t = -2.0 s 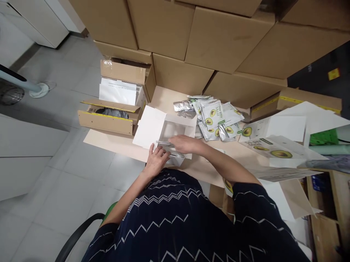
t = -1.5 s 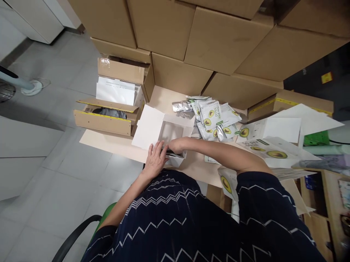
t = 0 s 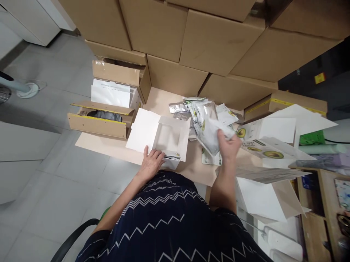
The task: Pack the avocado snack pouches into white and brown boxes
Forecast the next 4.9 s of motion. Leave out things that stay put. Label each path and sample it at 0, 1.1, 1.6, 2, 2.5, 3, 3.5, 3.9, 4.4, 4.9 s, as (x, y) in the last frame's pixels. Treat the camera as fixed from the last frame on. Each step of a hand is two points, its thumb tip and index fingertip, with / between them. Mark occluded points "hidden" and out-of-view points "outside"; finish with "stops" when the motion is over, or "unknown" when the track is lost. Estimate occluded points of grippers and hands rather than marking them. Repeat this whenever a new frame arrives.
avocado snack pouch: (215, 135) (167, 148) (172, 151) (173, 153) (173, 153) (173, 153) hidden hidden hidden hidden
avocado snack pouch: (205, 111) (205, 111) (205, 111) (205, 111) (205, 113) (210, 119) (170, 146) (169, 151) (172, 149) (172, 149)
left hand: (164, 160)/(165, 155) (164, 158)/(165, 153) (161, 148)/(166, 143) (161, 150)/(167, 149) (161, 151)/(168, 149) (166, 151)/(169, 150) (172, 160)/(169, 151) (172, 158)/(168, 150) (172, 164)/(169, 152) (172, 164)/(170, 154)
right hand: (220, 130)/(220, 130) (173, 148)/(170, 148) (170, 147)/(172, 148) unknown

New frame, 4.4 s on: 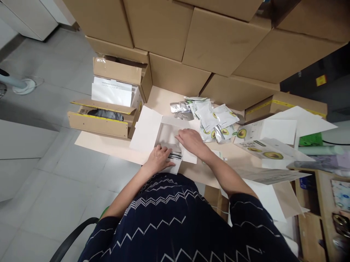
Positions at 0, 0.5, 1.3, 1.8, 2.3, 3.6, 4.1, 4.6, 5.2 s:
avocado snack pouch: (206, 115) (206, 115) (206, 115) (205, 113) (237, 101) (170, 145) (170, 143) (174, 148) (174, 148)
left hand: (174, 165)/(170, 152) (173, 164)/(171, 154) (175, 159)/(172, 153) (175, 159)/(171, 153) (175, 159)/(171, 153) (175, 158)/(172, 153) (170, 150)/(170, 147) (162, 146)/(169, 144) (161, 146)/(168, 145)
right hand: (176, 137)/(179, 138) (184, 130)/(185, 115) (203, 106)/(199, 109) (203, 127)/(207, 121) (238, 117)/(233, 117) (166, 146)/(162, 142) (176, 140)/(175, 143) (187, 116)/(182, 117) (208, 129)/(208, 122)

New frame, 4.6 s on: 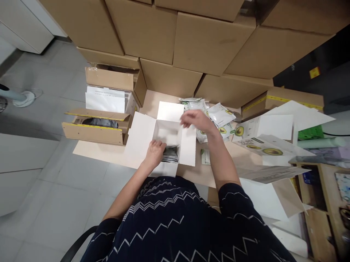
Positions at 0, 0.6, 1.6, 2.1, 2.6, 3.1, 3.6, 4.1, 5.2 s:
avocado snack pouch: (199, 106) (200, 115) (161, 135) (165, 139) (168, 142) (171, 148) (171, 148) (171, 148) hidden
avocado snack pouch: hidden hidden (198, 112) (198, 112) (198, 112) (198, 112) (201, 110) (216, 96) (170, 139)
left hand: (158, 150)/(166, 147) (158, 150)/(165, 149) (160, 151)/(165, 150) (160, 150)/(165, 150) (161, 146)/(163, 145) (160, 146)/(165, 147) (160, 147)/(165, 147) (160, 147)/(165, 148) (163, 145)/(164, 137)
right hand: (180, 119)/(176, 119) (205, 130)/(205, 123) (163, 137)/(160, 137) (163, 142)/(156, 135) (166, 144)/(166, 143) (195, 108)/(195, 107) (202, 123)/(203, 116) (235, 96)/(226, 96) (164, 136)/(164, 136)

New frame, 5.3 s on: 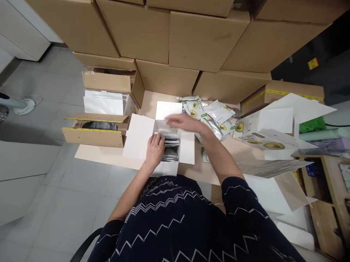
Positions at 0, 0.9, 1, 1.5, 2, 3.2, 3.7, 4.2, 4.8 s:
avocado snack pouch: (205, 128) (218, 112) (221, 103) (164, 130) (170, 138) (172, 138) hidden hidden hidden
avocado snack pouch: (219, 112) (219, 112) (219, 112) (219, 112) (219, 112) (204, 103) (176, 112) (165, 129) (171, 135)
right hand: (172, 124)/(169, 123) (225, 118)/(222, 112) (231, 112)/(226, 104) (172, 128)/(167, 129) (171, 137)/(170, 139) (214, 105)/(210, 107) (194, 104)/(191, 108) (166, 126)/(166, 129) (171, 119)/(168, 121)

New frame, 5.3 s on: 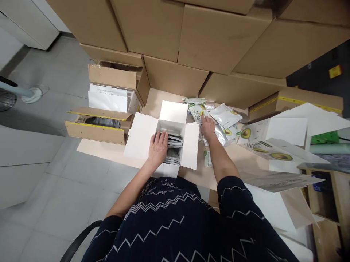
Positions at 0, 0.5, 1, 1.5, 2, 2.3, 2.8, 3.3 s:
avocado snack pouch: (199, 114) (204, 105) (176, 119) (169, 130) (172, 134) stops
silver foil pouch: hidden hidden hidden (198, 113) (198, 113) (198, 113) (196, 113) (187, 111)
right hand: (203, 125)/(202, 116) (218, 104)/(214, 105) (187, 116)/(186, 120) (171, 131)/(170, 132) (173, 128)/(174, 132) (208, 111)/(207, 108) (205, 115)/(202, 112) (210, 107)/(205, 109)

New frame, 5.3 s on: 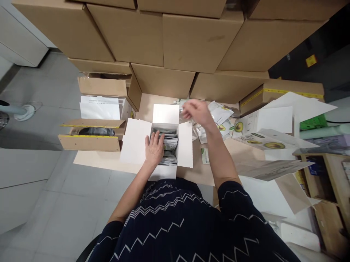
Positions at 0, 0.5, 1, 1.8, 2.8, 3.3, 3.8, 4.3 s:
silver foil pouch: hidden (190, 115) (181, 120) (165, 128) stops

